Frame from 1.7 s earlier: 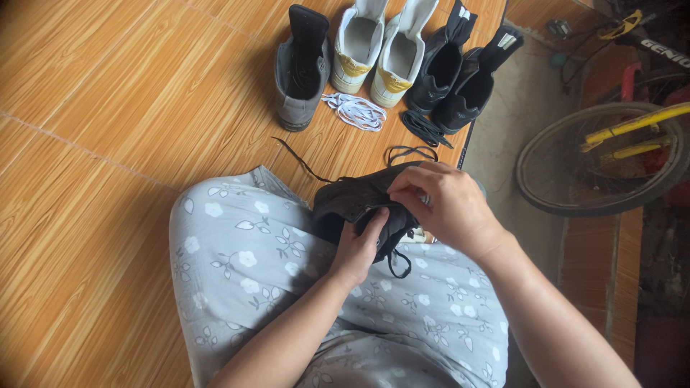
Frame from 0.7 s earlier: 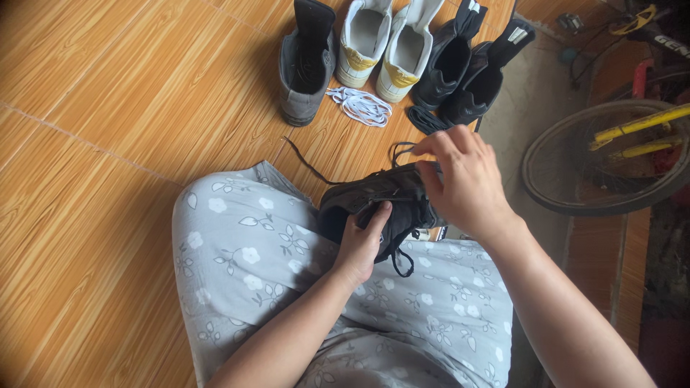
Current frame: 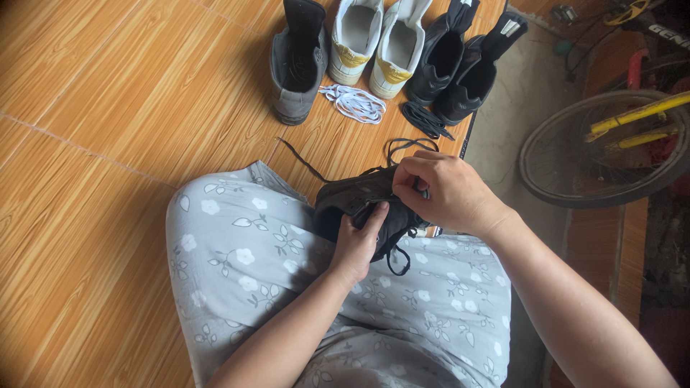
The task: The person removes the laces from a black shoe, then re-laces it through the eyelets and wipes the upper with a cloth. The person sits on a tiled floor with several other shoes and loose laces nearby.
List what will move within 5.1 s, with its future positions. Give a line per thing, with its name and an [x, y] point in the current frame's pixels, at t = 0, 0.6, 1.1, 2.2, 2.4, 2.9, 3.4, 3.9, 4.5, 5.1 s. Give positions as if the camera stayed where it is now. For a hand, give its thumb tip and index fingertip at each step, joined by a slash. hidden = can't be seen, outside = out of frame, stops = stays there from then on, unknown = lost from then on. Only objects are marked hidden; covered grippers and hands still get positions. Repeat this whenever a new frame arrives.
dark gray-black canvas shoe: [375, 202] [371, 198] [381, 170] [391, 172] [386, 191] [390, 188] [385, 168] [384, 168] [367, 157] [376, 161]
black shoelace: [395, 194] [385, 189] [398, 210] [419, 181] [385, 143] [320, 59] [408, 187] [385, 175] [399, 172] [394, 179]
left hand: [385, 207]/[386, 198] [374, 199]/[378, 194] [353, 186]/[361, 170] [391, 204]/[384, 182] [396, 208]/[377, 172] [402, 218]/[382, 177] [390, 208]/[364, 171] [390, 208]/[362, 174] [376, 197]/[351, 170] [384, 200]/[353, 171]
right hand: [398, 193]/[402, 187] [387, 200]/[399, 181] [404, 242]/[401, 224] [424, 177]/[412, 173] [415, 153]/[389, 124] [322, 54]/[309, 11] [407, 199]/[418, 185] [391, 202]/[395, 182] [404, 172]/[416, 162] [402, 194]/[404, 186]

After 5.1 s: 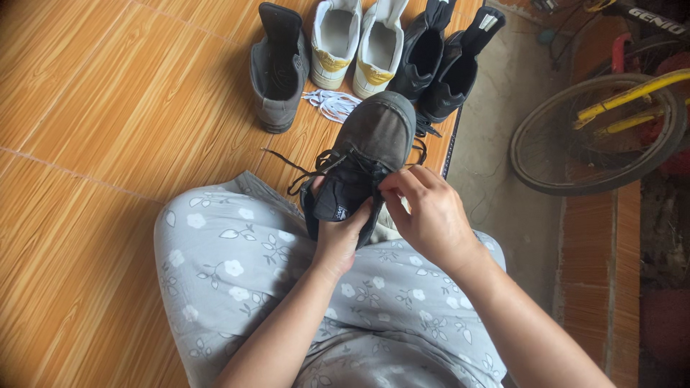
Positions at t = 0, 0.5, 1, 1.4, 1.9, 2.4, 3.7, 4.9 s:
dark gray-black canvas shoe: [361, 164] [366, 167] [368, 199] [355, 172] [372, 175] [360, 169] [368, 186] [365, 202]
black shoelace: [377, 181] [372, 176] [326, 171] [340, 173] [365, 197] [408, 233] [365, 178] [369, 163]
left hand: [371, 202]/[340, 176] [376, 207]/[343, 176] [383, 210]/[355, 178] [372, 203]/[353, 179] [365, 203]/[357, 185] [354, 199]/[352, 183] [380, 214]/[383, 198] [388, 225]/[392, 209]
right hand: [387, 195]/[388, 188] [385, 198]/[390, 185] [335, 172]/[343, 166] [355, 183]/[366, 172] [370, 214]/[373, 201] [440, 275]/[431, 276] [386, 189]/[376, 177] [399, 180]/[398, 169]

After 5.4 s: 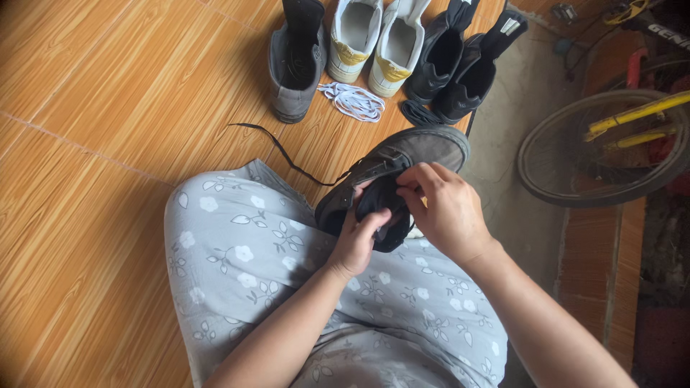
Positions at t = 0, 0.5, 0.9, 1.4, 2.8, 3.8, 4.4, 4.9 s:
dark gray-black canvas shoe: [386, 178] [382, 169] [383, 173] [378, 167] [383, 166] [364, 162] [366, 161] [361, 156]
black shoelace: [394, 183] [404, 196] [399, 182] [418, 178] [404, 171] [383, 174] [377, 172] [363, 172]
left hand: [385, 210]/[384, 179] [352, 185]/[359, 166] [385, 207]/[373, 176] [384, 201]/[373, 172] [387, 202]/[373, 170] [369, 196]/[373, 184] [378, 200]/[377, 185] [379, 201]/[372, 185]
right hand: [404, 192]/[407, 181] [421, 205]/[426, 191] [400, 180]/[410, 175] [434, 147]/[402, 152] [401, 198]/[422, 171] [394, 193]/[400, 179] [381, 191]/[387, 175] [368, 188]/[374, 174]

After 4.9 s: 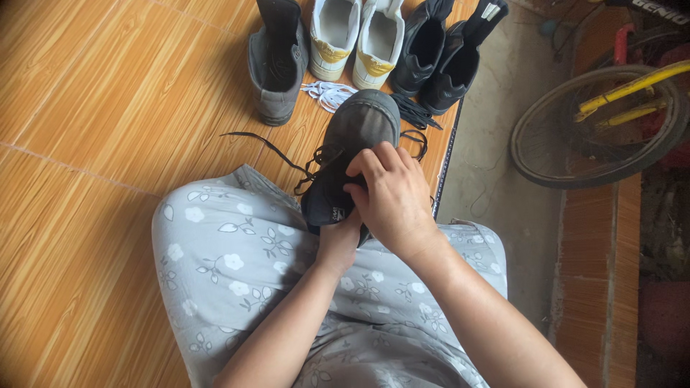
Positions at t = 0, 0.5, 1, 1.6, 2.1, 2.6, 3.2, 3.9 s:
dark gray-black canvas shoe: [347, 156] [352, 159] [349, 152] [352, 161] [352, 161] [354, 162] [352, 162] [380, 164]
black shoelace: [345, 172] [353, 170] [328, 166] [371, 174] [376, 174] [376, 176] [358, 176] [288, 164]
left hand: [367, 200]/[360, 184] [371, 200]/[367, 183] [363, 200]/[357, 184] [364, 197]/[364, 182] [367, 198]/[364, 183] [371, 199]/[368, 185] [371, 200]/[367, 185] [378, 208]/[377, 191]
right hand: [351, 188]/[356, 174] [364, 186]/[363, 169] [339, 190]/[342, 169] [379, 185]/[385, 177] [384, 186]/[390, 176] [386, 187]/[388, 177] [368, 191]/[366, 177] [294, 171]/[293, 151]

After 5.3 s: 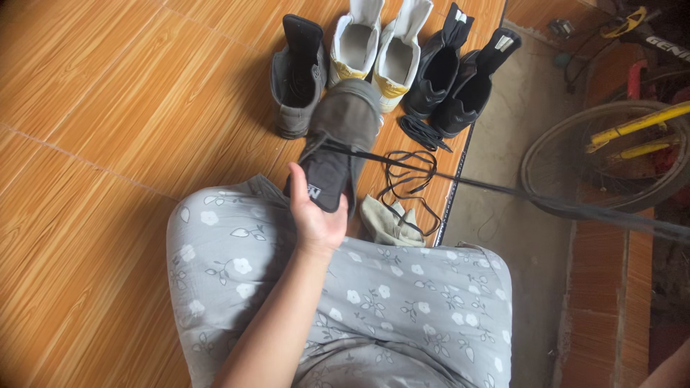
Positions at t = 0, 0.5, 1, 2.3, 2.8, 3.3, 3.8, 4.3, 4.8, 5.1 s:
dark gray-black canvas shoe: [336, 149] [375, 174] [371, 179] [374, 191] [381, 187] [384, 176] [373, 174] [373, 169] [371, 178] [371, 182]
black shoelace: [496, 189] [412, 209] [410, 231] [414, 227] [405, 227] [407, 225] [395, 231] [402, 219] [413, 222] [414, 225]
left hand: [289, 165]/[318, 149] [372, 205]/[380, 183] [396, 220]/[388, 185] [366, 205]/[384, 185] [363, 200]/[383, 178] [354, 195]/[371, 171] [340, 182]/[365, 176] [349, 178]/[371, 177] [364, 192]/[376, 186] [368, 194]/[379, 185]
right hand: [633, 246]/[638, 239] [426, 189]/[425, 178] [398, 180]/[404, 172] [402, 194]/[394, 174] [405, 191]/[407, 181] [392, 227]/[396, 214] [390, 180]/[398, 171] [386, 193]/[403, 176] [406, 182]/[409, 162] [400, 180]/[401, 167]

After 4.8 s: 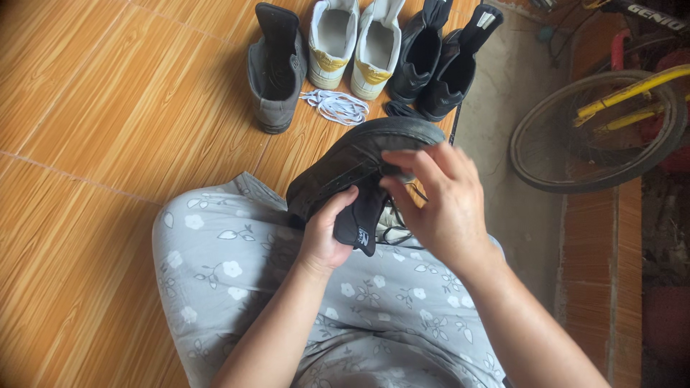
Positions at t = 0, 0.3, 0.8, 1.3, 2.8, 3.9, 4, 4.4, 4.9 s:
dark gray-black canvas shoe: [356, 176] [356, 180] [352, 181] [354, 179] [340, 151] [338, 151] [341, 154] [343, 159] [330, 157]
black shoelace: [397, 218] [398, 220] [399, 220] [400, 219] [386, 194] [512, 168] [463, 174] [383, 191] [368, 179]
left hand: [349, 190]/[361, 183] [353, 192]/[364, 182] [359, 194]/[366, 183] [355, 189]/[358, 173] [309, 164]/[342, 157] [282, 169]/[328, 156] [270, 168]/[332, 154] [331, 220]/[352, 169] [348, 180]/[347, 166]
right hand: [387, 179]/[389, 157] [383, 176]/[382, 163] [390, 173]/[384, 163] [383, 170]/[385, 162] [391, 187]/[390, 167] [563, 151]/[550, 165] [506, 150]/[501, 154] [376, 181]/[383, 163] [358, 182]/[374, 164]

